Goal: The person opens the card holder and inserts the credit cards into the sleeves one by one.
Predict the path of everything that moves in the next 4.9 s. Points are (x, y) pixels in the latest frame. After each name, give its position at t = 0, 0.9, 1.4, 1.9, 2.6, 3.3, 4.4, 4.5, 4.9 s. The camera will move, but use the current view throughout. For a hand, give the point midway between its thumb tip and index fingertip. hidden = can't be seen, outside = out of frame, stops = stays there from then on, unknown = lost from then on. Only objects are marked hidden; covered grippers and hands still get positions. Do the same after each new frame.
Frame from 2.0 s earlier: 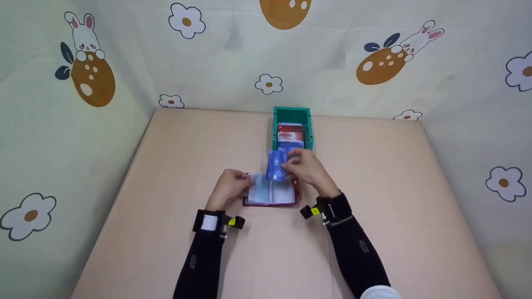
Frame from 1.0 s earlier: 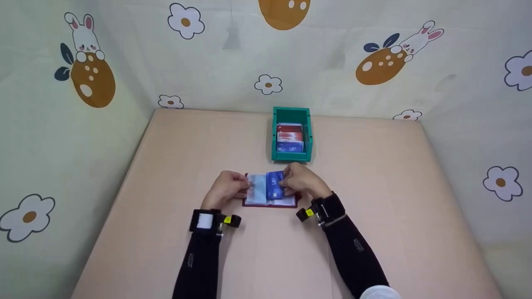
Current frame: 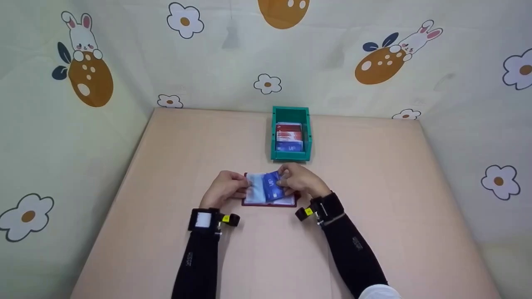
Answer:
blue credit card: (273, 187) (272, 187) (263, 187) (260, 189) stops
left hand: (246, 186) (246, 187) (246, 187) (246, 187) (247, 187) (244, 179) (251, 178) (252, 179) (255, 181)
right hand: (275, 182) (275, 184) (269, 186) (267, 186) (265, 186) (268, 178) (286, 145) stops

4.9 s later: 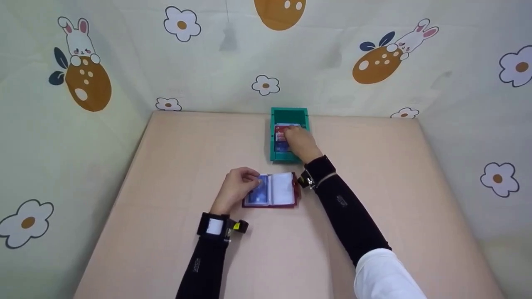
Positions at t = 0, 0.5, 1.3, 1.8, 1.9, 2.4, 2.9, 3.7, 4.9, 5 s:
blue credit card: (283, 147) (284, 145) (285, 145) (284, 145) (285, 145) (286, 145) (285, 142) (276, 158) (273, 188) (271, 189)
left hand: (256, 182) (271, 192) (280, 193) (281, 195) (279, 193) (275, 189) (269, 184) (250, 185) stops
right hand: (286, 143) (285, 142) (285, 144) (284, 142) (284, 142) (285, 145) (284, 142) (278, 156) (274, 182) (274, 184)

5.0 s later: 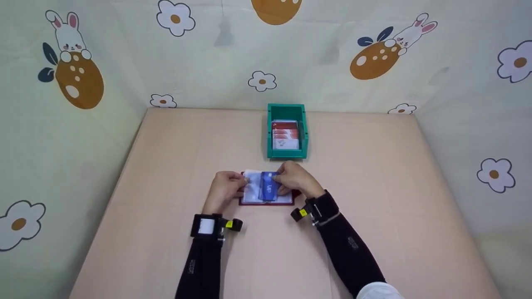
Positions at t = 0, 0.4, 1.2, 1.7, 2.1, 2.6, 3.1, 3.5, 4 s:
blue credit card: (269, 186) (268, 186) (261, 187) (258, 187) stops
right hand: (271, 181) (270, 185) (266, 188) (264, 187) stops

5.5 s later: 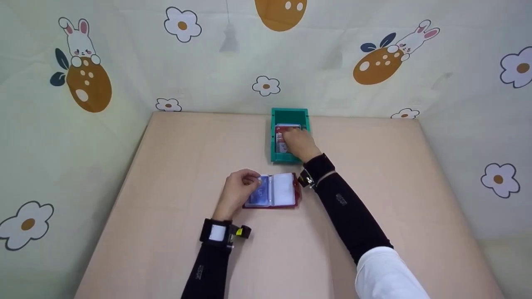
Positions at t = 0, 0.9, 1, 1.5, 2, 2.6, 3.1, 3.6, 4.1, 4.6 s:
white patterned credit card: (283, 148) (285, 146) (285, 145) (287, 145) (290, 143) (293, 130) (290, 144) (289, 147) stops
left hand: (256, 182) (255, 183) (255, 183) (257, 183) (261, 184) (271, 188) (282, 195) (281, 196) (273, 185) (254, 184)
right hand: (285, 145) (285, 141) (285, 140) (285, 140) (287, 137) (295, 129) (293, 143) (292, 146) stops

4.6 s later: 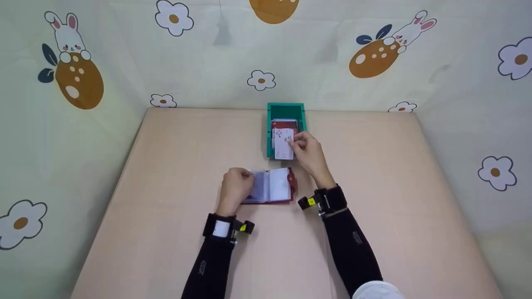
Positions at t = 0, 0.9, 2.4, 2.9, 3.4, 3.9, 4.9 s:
white patterned credit card: (284, 144) (271, 173) (263, 186) (260, 186) (253, 185) (253, 186) (255, 190)
right hand: (287, 143) (275, 167) (268, 183) (266, 188) (260, 186) (259, 186) (265, 170)

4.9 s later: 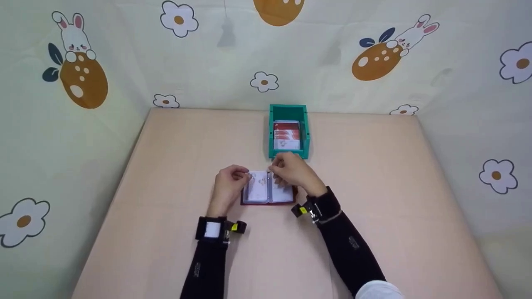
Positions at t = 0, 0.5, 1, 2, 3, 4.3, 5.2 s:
white patterned credit card: (258, 187) (258, 187) (258, 187) (258, 187) (258, 187) (258, 174) (257, 186)
white patterned credit card: (288, 145) (288, 145) (282, 144) (285, 141) (289, 132) (290, 145) (277, 182)
left hand: (246, 177) (257, 180) (264, 184) (266, 185) (283, 194) (273, 195) (251, 188)
right hand: (267, 171) (282, 141) (283, 141) (283, 135) (288, 132) (290, 145) (278, 174)

